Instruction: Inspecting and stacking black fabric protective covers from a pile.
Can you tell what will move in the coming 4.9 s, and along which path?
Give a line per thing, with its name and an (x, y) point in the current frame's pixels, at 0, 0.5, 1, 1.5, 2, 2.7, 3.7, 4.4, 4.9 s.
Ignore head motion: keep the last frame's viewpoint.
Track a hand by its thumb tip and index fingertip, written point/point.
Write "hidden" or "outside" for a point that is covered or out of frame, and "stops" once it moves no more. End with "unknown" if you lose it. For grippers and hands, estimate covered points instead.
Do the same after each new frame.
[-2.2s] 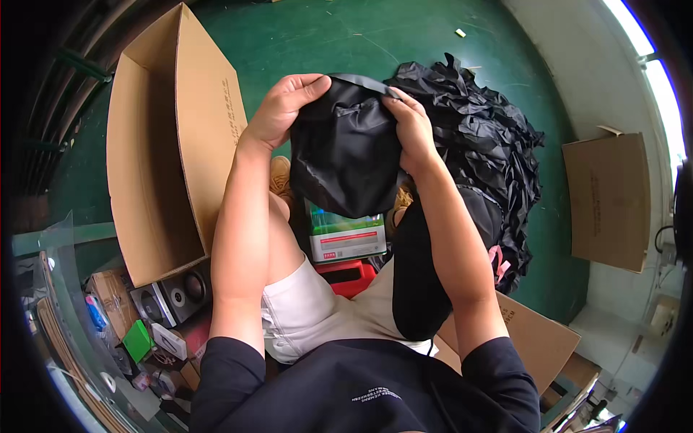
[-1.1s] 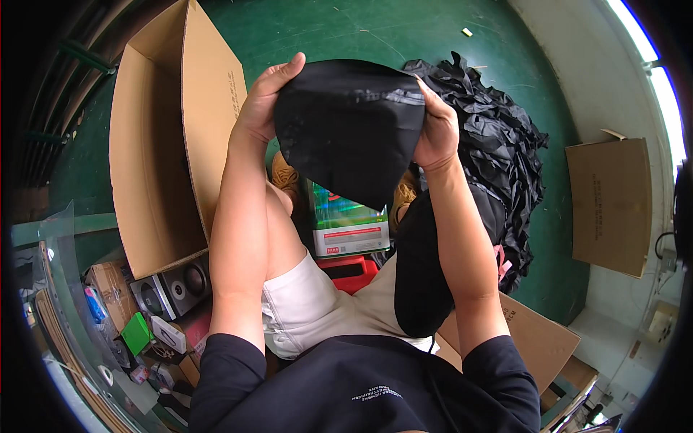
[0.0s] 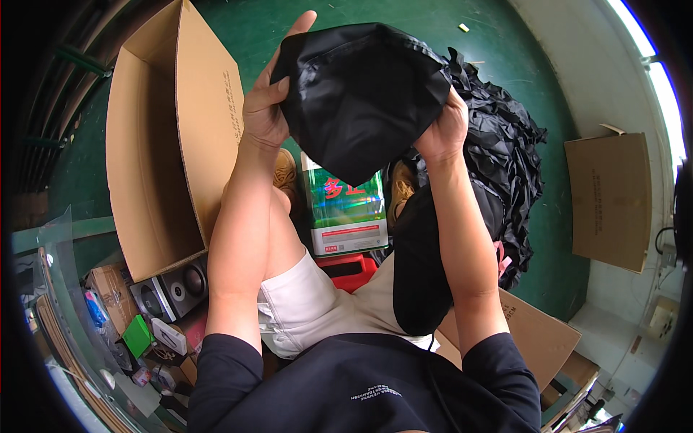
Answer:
black fabric cover: (360, 100) (353, 132) (466, 388) (443, 228) (421, 240) (433, 251) (396, 243) (394, 231) (394, 231)
left hand: (286, 78)/(312, 24) (255, 74)/(293, 31) (364, 377)/(416, 345) (426, 146)/(433, 136) (400, 167)/(404, 159) (398, 207)/(386, 187) (362, 253)/(341, 229) (412, 297)/(413, 263) (410, 296)/(412, 261)
right hand: (445, 75)/(419, 57) (461, 109)/(425, 80) (547, 355)/(529, 359) (505, 192)/(500, 183) (470, 211)/(463, 205) (482, 252)/(480, 240) (425, 257)/(436, 250) (455, 196)/(454, 193) (456, 188)/(456, 186)

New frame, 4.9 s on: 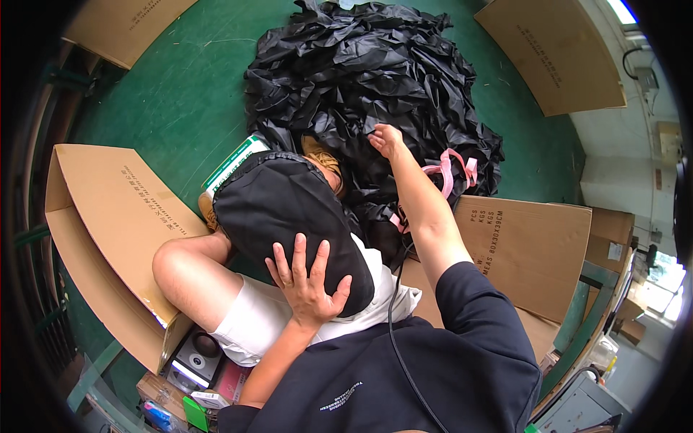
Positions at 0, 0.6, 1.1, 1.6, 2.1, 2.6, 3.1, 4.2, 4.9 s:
black fabric cover: hidden (369, 111) (384, 147) (308, 220) (306, 220) (330, 278) (319, 268) (322, 346) (323, 296)
left hand: (346, 276)/(324, 243) (351, 274)/(331, 242) (355, 273)/(337, 243) (335, 313)/(310, 262) (277, 271)/(273, 254) (301, 332)/(301, 327) (270, 279)/(235, 256) (245, 372)/(261, 363) (200, 307)/(235, 308)
right hand: (375, 124)/(375, 121) (376, 115)/(381, 116) (431, 129)/(449, 121) (342, 276)/(308, 265) (305, 277)/(272, 250) (331, 222)/(321, 199) (357, 254)/(334, 249) (376, 309)/(369, 299) (421, 259)/(398, 217)

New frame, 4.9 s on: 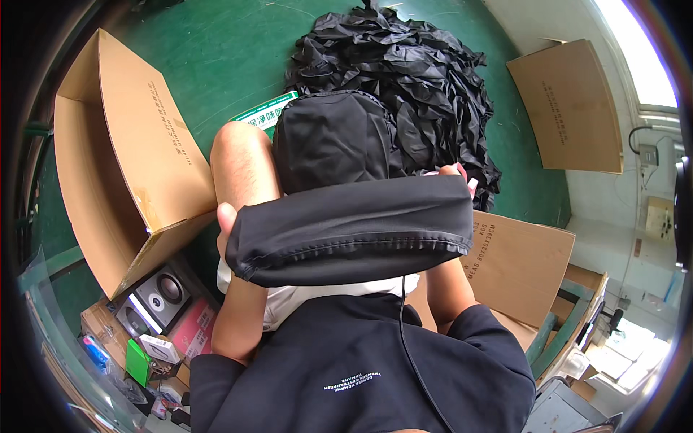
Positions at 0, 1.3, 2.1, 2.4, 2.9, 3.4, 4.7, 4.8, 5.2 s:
black fabric cover: (352, 229) (339, 163) (348, 170) (351, 172) (358, 149) stops
black fabric cover: hidden hidden hidden hidden hidden (406, 129) (296, 149) (284, 164) (289, 174)
left hand: (210, 213)/(263, 213) (283, 143)/(282, 128) (329, 239)/(326, 251) (323, 249)/(305, 242) (373, 234)/(367, 202) (373, 244)/(368, 215) (312, 218)/(301, 179) (304, 217)/(294, 184) (292, 226)/(292, 201)
right hand: (450, 212)/(443, 167) (401, 134)/(390, 128) (388, 207)/(392, 190) (386, 221)/(393, 209) (375, 219)/(381, 212) (404, 140)/(412, 136) (335, 261)/(330, 218) (329, 264)/(335, 210) (335, 250)/(338, 213)

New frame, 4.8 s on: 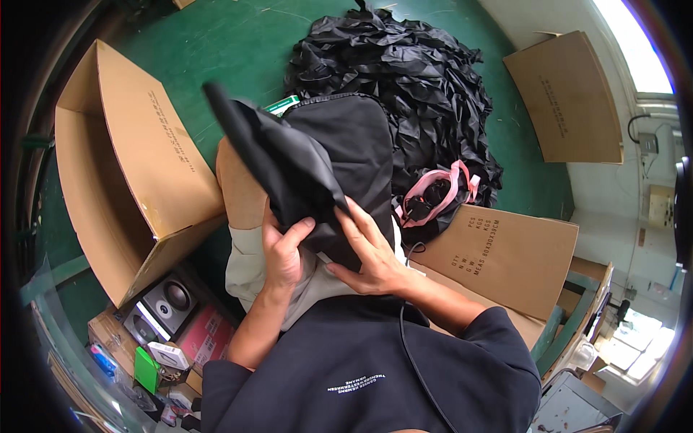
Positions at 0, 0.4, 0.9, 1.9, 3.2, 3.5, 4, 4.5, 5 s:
black fabric cover: (287, 168) (294, 176) (350, 200) (347, 248) (384, 218) (353, 174) (339, 156) (354, 163) (350, 179)
left hand: (308, 219)/(298, 187) (298, 228)/(297, 203) (334, 240)/(346, 222) (297, 198)/(309, 195) (263, 207)/(272, 198) (232, 127)/(260, 124) (257, 90)/(273, 94) (284, 104)/(293, 112) (280, 131)/(290, 125)
right hand: (335, 265)/(339, 211) (340, 250)/(342, 213) (359, 234)/(348, 180) (352, 189)/(343, 165) (463, 173)/(435, 164) (410, 110)/(401, 114) (373, 93)/(363, 96) (384, 101)/(373, 102) (380, 122)/(370, 124)

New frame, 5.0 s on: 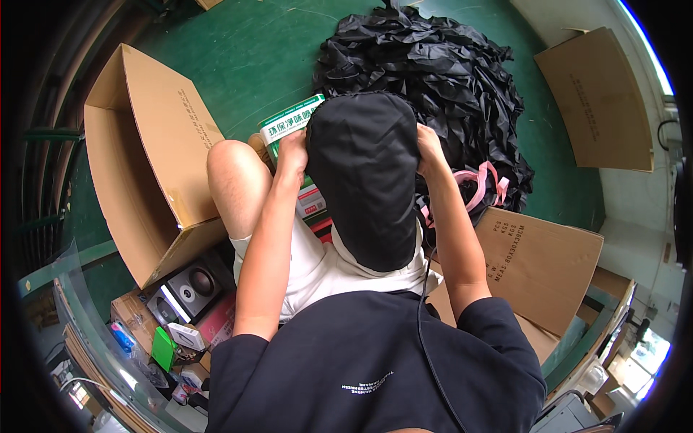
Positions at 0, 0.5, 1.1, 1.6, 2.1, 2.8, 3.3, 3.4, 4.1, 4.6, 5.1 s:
black fabric cover: (364, 179) (369, 179) (371, 175) (350, 153) stops
black fabric cover: hidden hidden hidden hidden (447, 109) (499, 134) (378, 237) (380, 235) (402, 250) (382, 218) (352, 268)
left hand: (306, 129)/(316, 124) (301, 139)/(310, 135) (300, 119)/(283, 109) (382, 232)/(360, 189) (385, 234)/(367, 193) (390, 218)/(380, 188) (322, 213)/(356, 200) (343, 248)/(338, 199) (388, 253)/(372, 253) (406, 274)/(384, 281) (357, 218)/(369, 199)
right hand: (404, 122)/(394, 124) (394, 128)/(381, 136) (387, 130)/(376, 143) (421, 127)/(419, 134) (458, 106)/(458, 108) (530, 116)/(538, 105) (358, 323)/(345, 323) (356, 319)/(343, 319) (346, 332)/(327, 331) (380, 271)/(374, 221) (393, 293)/(374, 272)

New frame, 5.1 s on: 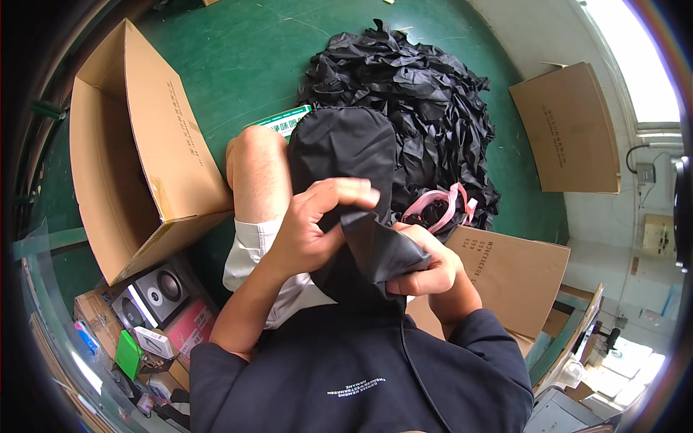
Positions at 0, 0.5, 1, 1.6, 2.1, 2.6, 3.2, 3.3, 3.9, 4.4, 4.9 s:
black fabric cover: (368, 258) (343, 227) (354, 241) (354, 160) (349, 170) (353, 180) (340, 187) (342, 184) (329, 178) stops
left hand: (357, 219)/(371, 200) (303, 203)/(296, 232) (241, 197)/(278, 212) (273, 107)/(289, 109) (289, 126)/(278, 140) (283, 147)/(295, 155) (284, 173)/(295, 177) (284, 173)/(288, 172) (377, 212)/(371, 173) (372, 230)/(364, 198) (380, 230)/(373, 201)
right hand: (393, 289)/(377, 269) (394, 216)/(378, 188) (433, 212)/(406, 213) (413, 116)/(401, 107) (393, 114)/(383, 111) (414, 142)/(404, 132) (379, 155)/(379, 154) (384, 163)/(382, 163) (381, 181)/(380, 185) (398, 166)/(415, 167) (430, 161)/(432, 159)

